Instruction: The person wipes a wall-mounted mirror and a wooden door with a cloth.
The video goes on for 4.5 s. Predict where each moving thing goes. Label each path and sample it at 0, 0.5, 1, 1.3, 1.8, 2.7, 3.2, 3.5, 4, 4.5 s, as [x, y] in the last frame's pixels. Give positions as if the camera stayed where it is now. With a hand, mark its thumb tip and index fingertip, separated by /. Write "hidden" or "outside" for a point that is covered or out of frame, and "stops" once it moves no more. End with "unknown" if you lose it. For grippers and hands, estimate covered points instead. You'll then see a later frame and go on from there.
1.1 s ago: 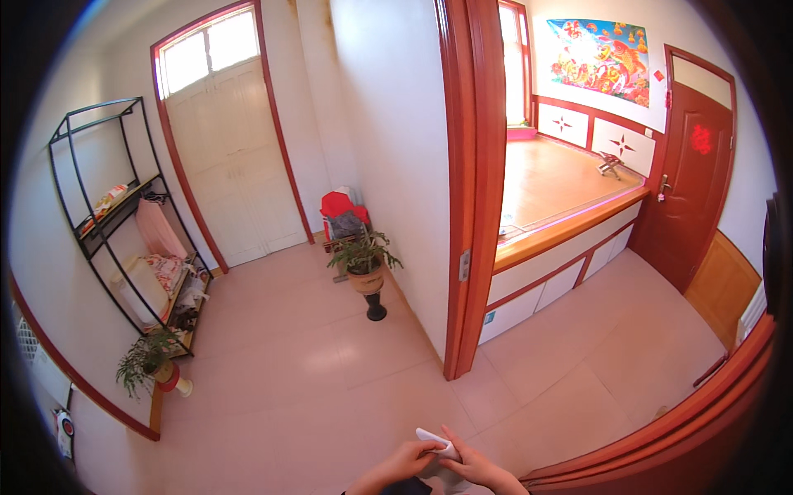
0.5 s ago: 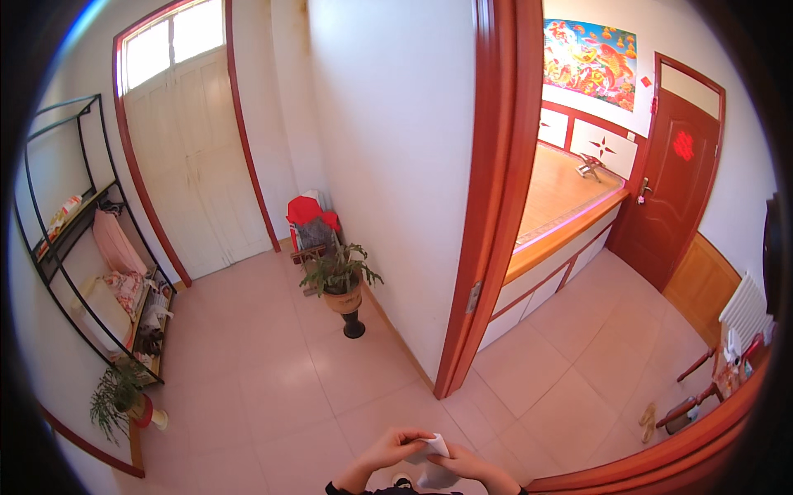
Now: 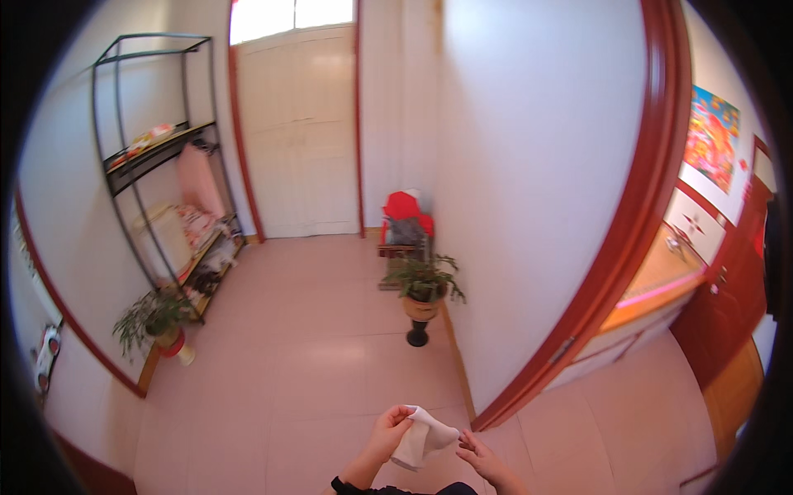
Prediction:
white cloth: [423, 436] [393, 401] [425, 369] [416, 376] [407, 386] [380, 358] [303, 351] [267, 361] [229, 393] [213, 404]
left hand: [413, 419]/[417, 412] [378, 393]/[377, 388] [417, 364]/[407, 356] [414, 384]/[403, 379] [399, 392]/[391, 388] [365, 363]/[351, 356] [286, 366]/[287, 364] [248, 381]/[248, 381] [215, 396]/[215, 397] [209, 409]/[200, 416]
right hand: [457, 453]/[466, 430] [426, 405]/[422, 393] [431, 369]/[420, 370] [424, 371]/[411, 368] [414, 374]/[400, 378] [388, 338]/[377, 324] [313, 329]/[304, 323] [293, 328]/[286, 322] [232, 383]/[228, 384] [205, 399]/[213, 409]

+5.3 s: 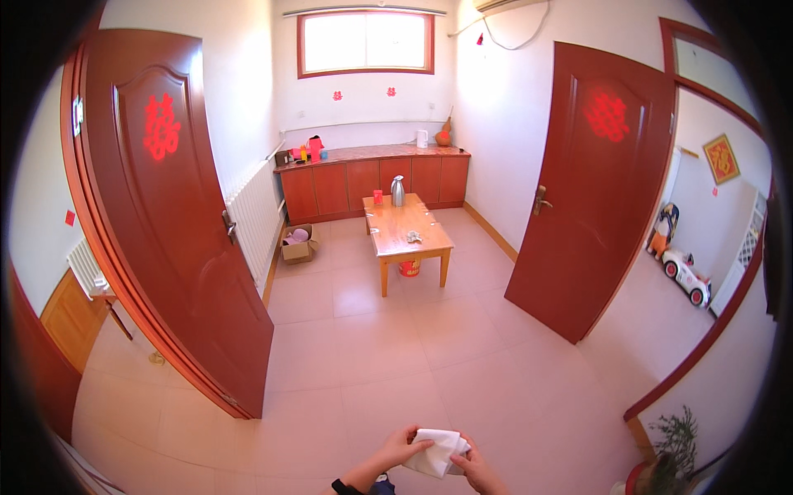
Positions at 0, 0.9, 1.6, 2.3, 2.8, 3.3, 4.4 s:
white cloth: [436, 452] [335, 341] [339, 258] [317, 216] [317, 202] [329, 177] [351, 168]
left hand: [432, 437]/[428, 431] [328, 338]/[330, 339] [336, 257]/[335, 258] [318, 213]/[321, 218] [314, 200]/[314, 202] [326, 175]/[328, 177] [319, 162]/[320, 164]
right hand: [446, 451]/[450, 432] [350, 346]/[346, 340] [342, 256]/[339, 259] [320, 213]/[320, 217] [318, 199]/[318, 206] [331, 177]/[328, 182] [352, 167]/[353, 168]

